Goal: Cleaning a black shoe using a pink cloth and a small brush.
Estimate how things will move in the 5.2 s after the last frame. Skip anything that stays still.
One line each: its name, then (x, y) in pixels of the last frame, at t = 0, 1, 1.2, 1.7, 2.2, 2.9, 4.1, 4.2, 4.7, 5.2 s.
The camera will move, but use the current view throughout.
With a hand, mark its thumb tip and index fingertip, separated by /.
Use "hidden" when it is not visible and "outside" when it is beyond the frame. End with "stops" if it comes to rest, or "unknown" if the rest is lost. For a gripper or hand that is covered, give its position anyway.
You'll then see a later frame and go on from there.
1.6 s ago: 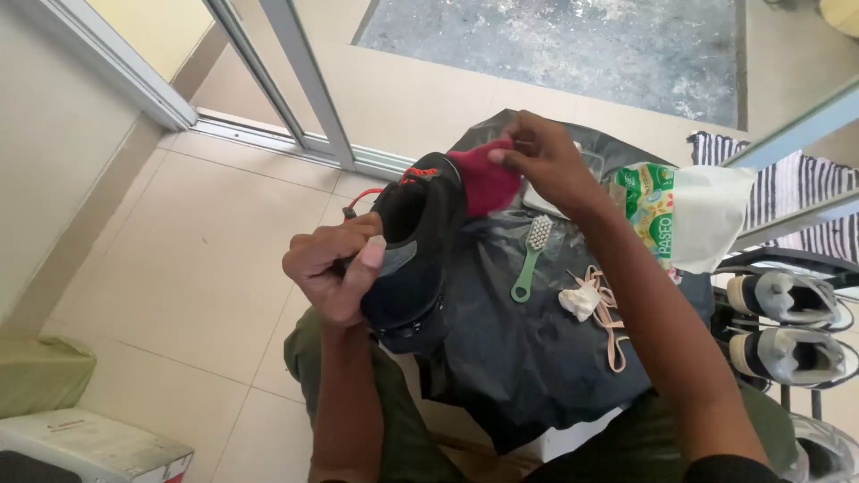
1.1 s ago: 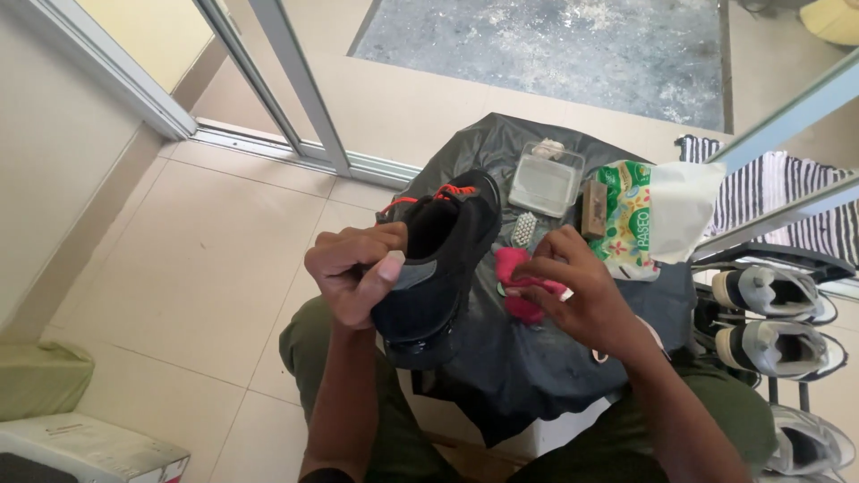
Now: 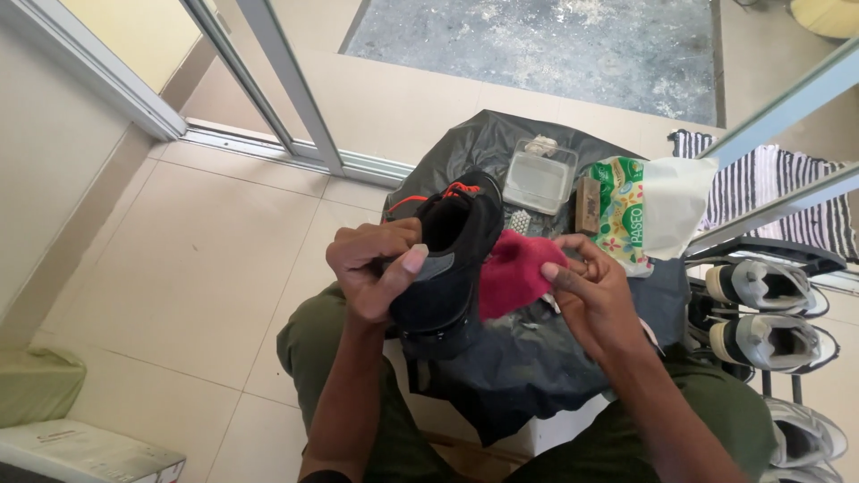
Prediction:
black shoe with orange laces: (447, 259) (470, 266) (472, 265) (471, 275) (473, 276) (478, 284) (472, 272) (475, 275) (487, 290) (483, 290)
pink cloth: (518, 271) (524, 289) (527, 263) (531, 278) (546, 301) (521, 316) (545, 318) (546, 318) (534, 296) (535, 304)
left hand: (422, 249)/(410, 276) (416, 265)/(412, 281) (409, 269)/(410, 285) (405, 272)/(409, 286) (408, 280)/(407, 294) (433, 292)/(414, 307) (424, 275)/(412, 292) (430, 280)/(416, 295) (445, 303)/(424, 319) (436, 306)/(419, 318)
right hand: (546, 266)/(550, 245) (519, 320)/(509, 304) (526, 297)/(522, 286) (538, 289)/(530, 278) (569, 275)/(581, 266) (532, 298)/(527, 278) (548, 308)/(549, 279) (554, 303)/(560, 278) (545, 288)/(542, 273) (535, 306)/(536, 280)

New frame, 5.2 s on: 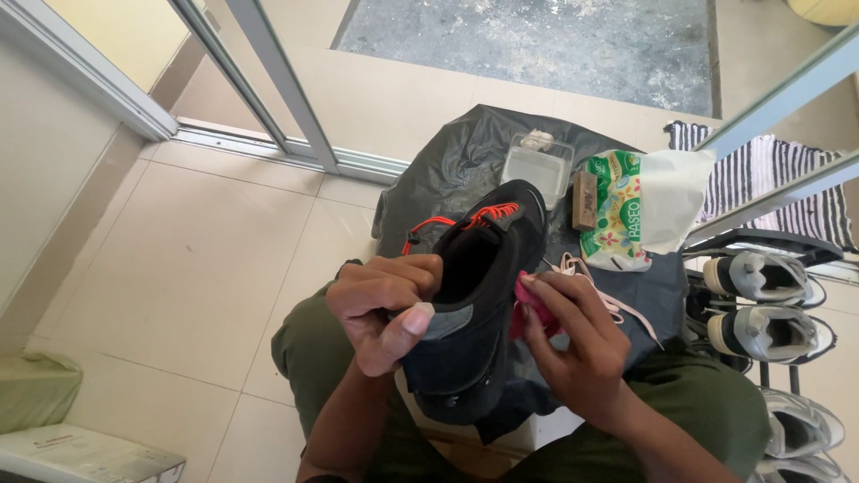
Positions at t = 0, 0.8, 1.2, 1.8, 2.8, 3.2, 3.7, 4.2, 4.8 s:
black shoe with orange laces: (474, 295) (470, 285) (469, 272) (474, 261) (452, 245) (443, 239) (468, 270) (461, 265) (508, 256)
pink cloth: (529, 306) (514, 355) (499, 378) (527, 331) (504, 355) (482, 345) (529, 361) (539, 354) (581, 313)
left hand: (425, 313)/(409, 324) (425, 293)/(406, 309) (440, 275)/(423, 295) (468, 280)/(445, 301) (481, 265)/(445, 296) (491, 260)/(449, 302) (448, 265)/(425, 292) (452, 218)/(415, 267) (516, 289)/(506, 234)
right hand: (528, 307)/(530, 282) (521, 349)/(513, 321) (517, 372)/(508, 345) (526, 316)/(516, 292) (512, 365)/(503, 341) (495, 379)/(480, 357) (553, 329)/(549, 311) (589, 316)/(594, 313) (612, 305)/(633, 278)

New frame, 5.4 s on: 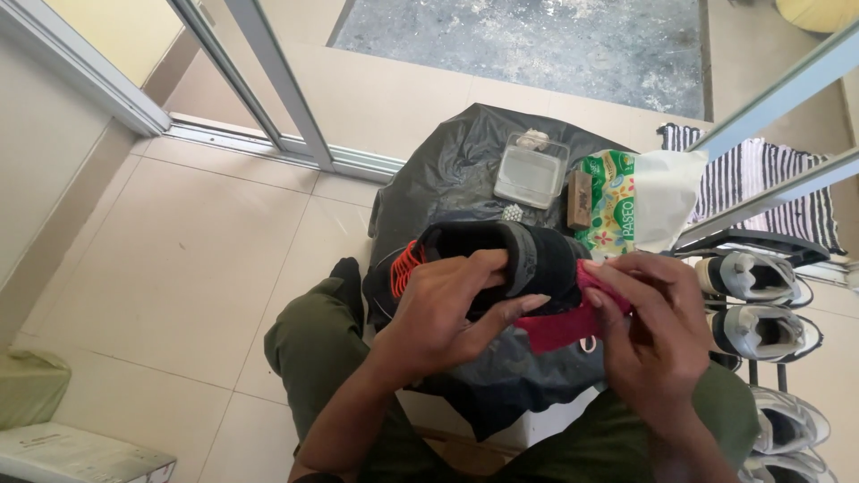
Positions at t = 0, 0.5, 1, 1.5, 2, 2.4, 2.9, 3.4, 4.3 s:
black shoe with orange laces: (486, 266) (485, 268) (483, 268) (474, 265) (474, 263) (473, 267) (445, 254) (407, 239) (426, 249)
pink cloth: (574, 314) (555, 317) (514, 326) (490, 345) (483, 335) (493, 325) (452, 359) (500, 309) (515, 278)
left hand: (536, 306)/(515, 271) (529, 294)/(512, 259) (508, 268)/(488, 252) (483, 249)/(469, 238) (476, 243)/(461, 240) (485, 244)/(471, 239) (437, 212)/(427, 214) (382, 196)/(374, 190) (416, 201)/(407, 200)
right hand: (595, 286)/(601, 264) (572, 295)/(573, 279) (528, 326)/(521, 302) (512, 332)/(509, 311) (494, 340)/(487, 317) (500, 324)/(497, 304) (461, 369)/(450, 342) (511, 249)/(509, 239) (494, 322)/(488, 311)

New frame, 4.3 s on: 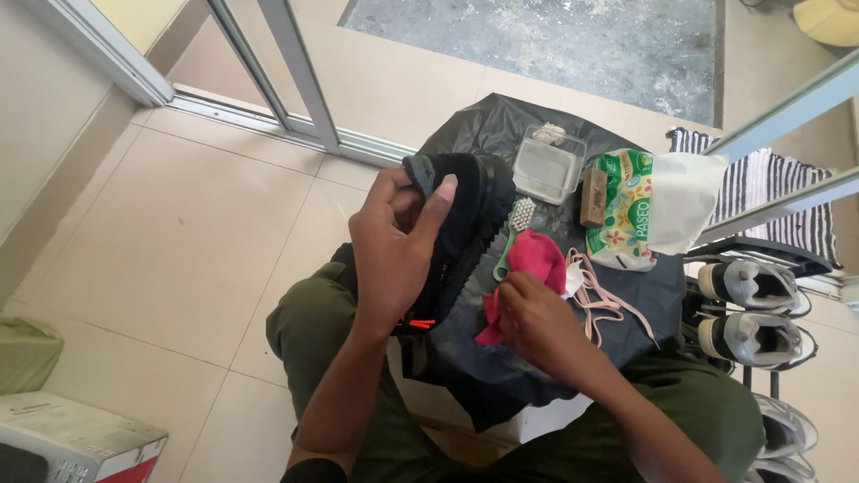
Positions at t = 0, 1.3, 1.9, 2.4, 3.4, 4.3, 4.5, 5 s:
black shoe with orange laces: (454, 235) (507, 248) (484, 235) (454, 221) (512, 253) (475, 235) (469, 235) (508, 250)
pink cloth: (529, 271) (506, 319) (489, 314) (494, 312) (535, 296) (510, 312) (505, 314) (526, 314)
left hand: (449, 185)/(436, 184) (512, 212)/(490, 228) (471, 192)/(463, 198) (431, 179)/(423, 185) (519, 214)/(500, 225) (468, 191)/(454, 197) (462, 189)/(450, 185) (513, 213)/(492, 222)
right hand: (505, 314)/(499, 303) (508, 304)/(513, 290) (489, 322)/(489, 300) (477, 335)/(474, 313) (538, 290)/(534, 278) (486, 339)/(479, 319) (485, 345)/(476, 324) (533, 288)/(527, 278)

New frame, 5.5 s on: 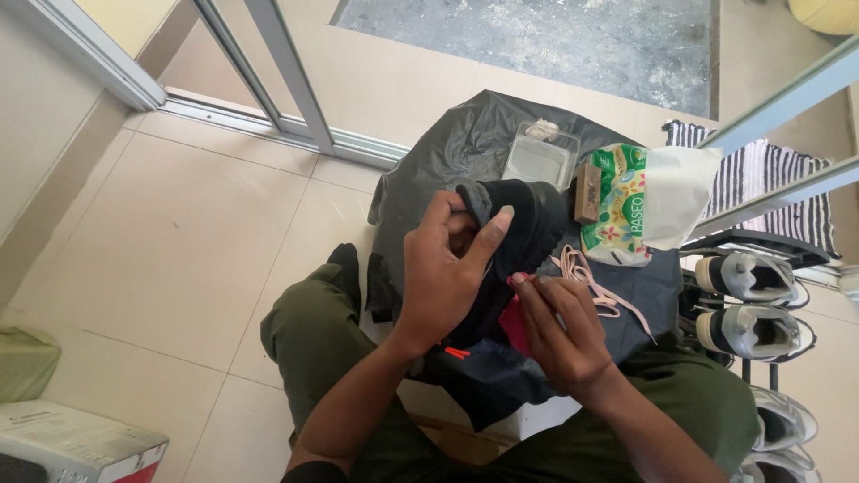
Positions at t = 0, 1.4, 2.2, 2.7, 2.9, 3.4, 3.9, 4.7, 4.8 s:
black shoe with orange laces: (501, 252) (445, 266) (470, 276) (479, 254) (498, 216) (520, 187) (481, 178) (528, 219) (527, 219)
pink cloth: (514, 317) (575, 320) (605, 314) (591, 324) (566, 328) (532, 303) (489, 312) (555, 286) (554, 286)
left hand: (507, 216)/(485, 225) (530, 245)/(500, 239) (478, 327)/(483, 242) (490, 282)/(470, 234) (524, 234)/(481, 188) (539, 191)/(484, 164) (490, 169)/(451, 159) (547, 241)/(499, 202) (546, 238)/(498, 200)
right hand: (523, 292)/(511, 279) (597, 274)/(597, 273) (621, 267)/(626, 263) (602, 275)/(602, 274) (563, 284)/(562, 280) (533, 266)/(531, 258) (487, 301)/(484, 284) (562, 230)/(564, 221) (557, 233)/(559, 224)

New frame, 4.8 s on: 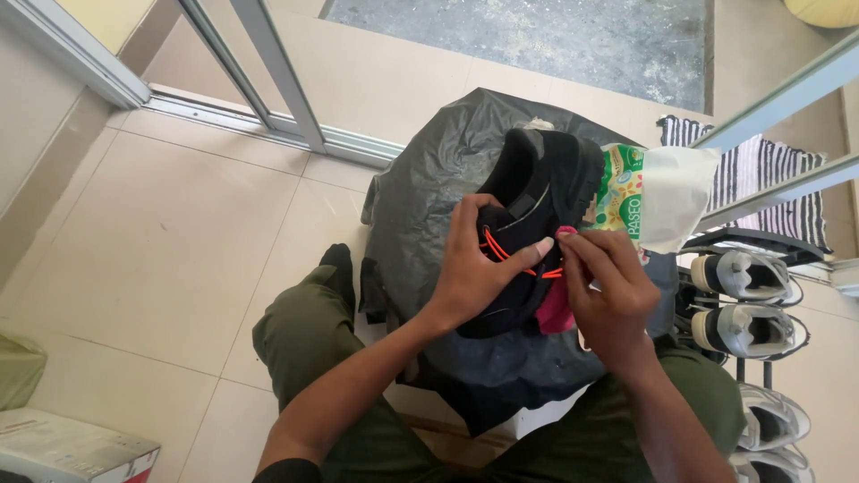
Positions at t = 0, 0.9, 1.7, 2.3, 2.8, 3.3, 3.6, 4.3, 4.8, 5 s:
black shoe with orange laces: (529, 228) (465, 191) (539, 249) (491, 211) (515, 224) (541, 254) (541, 260) (520, 238) (503, 222) (489, 215)
pink cloth: (557, 298) (485, 323) (579, 289) (502, 315) (522, 309) (579, 303) (599, 298) (542, 299) (520, 310) (507, 313)
left hand: (548, 249)/(498, 208) (484, 184)/(433, 171) (552, 287)/(511, 231) (506, 229)/(454, 189) (523, 261)/(481, 204) (533, 296)/(509, 243) (532, 303)/(515, 249) (522, 281)/(488, 220) (518, 251)/(471, 204) (506, 234)/(452, 199)
right hand: (559, 242)/(561, 234) (482, 300)/(478, 296) (603, 231)/(603, 225) (504, 293)/(503, 286) (532, 280)/(530, 272) (616, 244)/(618, 242) (636, 227)/(638, 226) (556, 261)/(554, 253) (524, 274)/(525, 266) (511, 288)/(511, 276)

